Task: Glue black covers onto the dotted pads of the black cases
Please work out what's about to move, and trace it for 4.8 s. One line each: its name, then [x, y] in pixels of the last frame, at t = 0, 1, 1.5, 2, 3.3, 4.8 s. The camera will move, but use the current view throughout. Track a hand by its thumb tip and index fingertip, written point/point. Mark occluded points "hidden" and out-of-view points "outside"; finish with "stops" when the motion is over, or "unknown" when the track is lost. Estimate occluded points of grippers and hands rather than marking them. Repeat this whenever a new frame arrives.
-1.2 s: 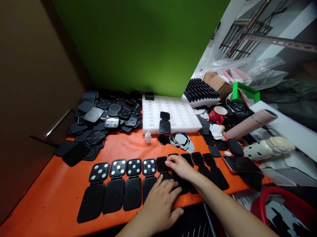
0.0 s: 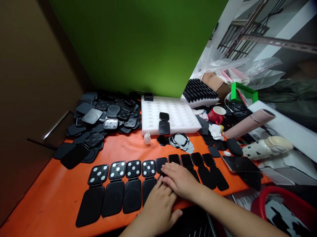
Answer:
black square cover: hidden hidden hidden [190, 139] [148, 169] [148, 171]
left hand: [185, 216]/[185, 188] [174, 217]/[181, 199] [161, 207]/[167, 196] [160, 208]/[168, 197] [164, 209]/[169, 196] [161, 211]/[168, 199]
right hand: [165, 175]/[161, 170] [180, 142]/[181, 138] [182, 144]/[183, 141] [189, 139]/[187, 139] [152, 165]/[156, 170] [162, 145]/[166, 142]

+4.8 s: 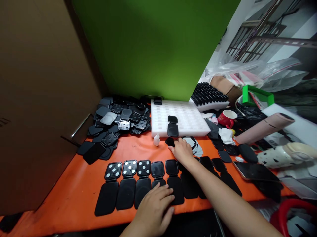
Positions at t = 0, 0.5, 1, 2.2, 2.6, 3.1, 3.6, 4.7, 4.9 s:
black square cover: hidden [171, 143] [170, 145] [144, 169] stops
black square cover: hidden hidden hidden hidden hidden hidden hidden [171, 146] [164, 159]
left hand: [171, 209]/[177, 198] [170, 210]/[177, 199] [169, 211]/[177, 199] [152, 194]/[158, 191] [151, 192]/[158, 190] [152, 192]/[158, 189] [151, 192]/[157, 189] [136, 197]/[140, 187] [136, 196]/[140, 186]
right hand: [171, 146]/[174, 143] [172, 149]/[174, 144] [173, 147]/[174, 147] [146, 163]/[148, 167] [146, 163]/[148, 166] [146, 165]/[148, 164] [150, 177]/[143, 171] [171, 150]/[173, 146] [165, 154]/[168, 156]

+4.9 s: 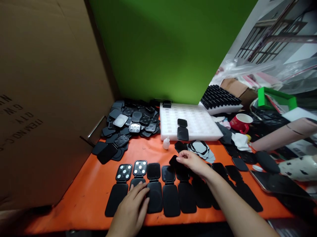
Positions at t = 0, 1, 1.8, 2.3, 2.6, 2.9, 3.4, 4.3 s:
black square cover: [175, 162] [139, 167] stops
left hand: [147, 198]/[151, 189] [145, 191]/[150, 189] [146, 191]/[150, 189] [145, 191]/[149, 189] [145, 190]/[150, 188] [146, 190]/[149, 188] [145, 191]/[151, 184] [124, 186]/[114, 174]
right hand: [176, 157]/[179, 159] [140, 161]/[142, 164] [140, 162]/[141, 163] [140, 162]/[141, 162] [140, 162]/[141, 161] [141, 162]/[142, 159] [144, 179]/[140, 173] [181, 150]/[183, 147]

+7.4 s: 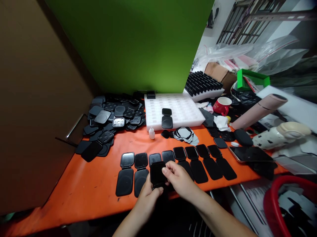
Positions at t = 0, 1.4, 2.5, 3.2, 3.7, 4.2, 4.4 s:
black square cover: [158, 172] [159, 171] [163, 168] [100, 167] [130, 166] [119, 164] [113, 163]
black hinged case: [161, 188] [163, 188] [167, 186] [100, 184] [130, 185] [117, 178] [111, 175]
left hand: [161, 189]/[161, 170] [159, 171]/[162, 164] [166, 176]/[165, 167] [105, 165]/[103, 163] [128, 164]/[128, 160] unknown
right hand: [164, 169]/[167, 175] [165, 163]/[165, 173] [166, 163]/[166, 168] [162, 185]/[159, 186] [166, 176]/[161, 180] [215, 127]/[213, 126] [209, 116]/[210, 115]

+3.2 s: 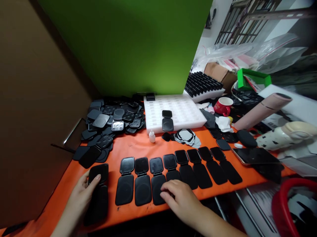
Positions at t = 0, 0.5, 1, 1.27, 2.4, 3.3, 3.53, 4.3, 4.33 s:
black square cover: [99, 174] [130, 172] [117, 171] [112, 170] stops
black hinged case: [98, 194] [130, 195] [115, 188] [108, 184] stops
gray and yellow cloth: [210, 120] [210, 120] [210, 120] [210, 118] [202, 170] [217, 153] [219, 159] [183, 162] [177, 168]
left hand: [104, 173]/[102, 170] [128, 171]/[128, 167] unknown
right hand: [164, 193]/[161, 194] [168, 183]/[163, 188] [217, 129]/[215, 128] [211, 117]/[212, 116] [202, 165]/[199, 158] [209, 160]/[205, 149] [205, 164]/[204, 163] [186, 167]/[183, 158] [179, 172]/[176, 160]

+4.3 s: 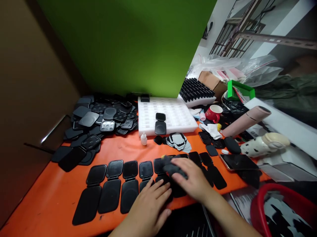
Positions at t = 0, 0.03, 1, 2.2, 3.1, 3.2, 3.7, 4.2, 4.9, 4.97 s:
gray and yellow cloth: [173, 168] [167, 174] [148, 176] [120, 182] [102, 205] [108, 202] [121, 203] [129, 206] [163, 191] [162, 191]
left hand: [168, 212]/[176, 191] [166, 214]/[174, 191] [163, 217]/[169, 200] [126, 204]/[119, 218] unknown
right hand: [176, 173]/[173, 163] [169, 177]/[166, 165] [150, 172]/[149, 178] [109, 183]/[110, 181] [80, 236]/[86, 213] outside/[88, 226] [110, 234]/[113, 215] [127, 233]/[128, 218] [170, 215]/[161, 193] [172, 210]/[164, 188]

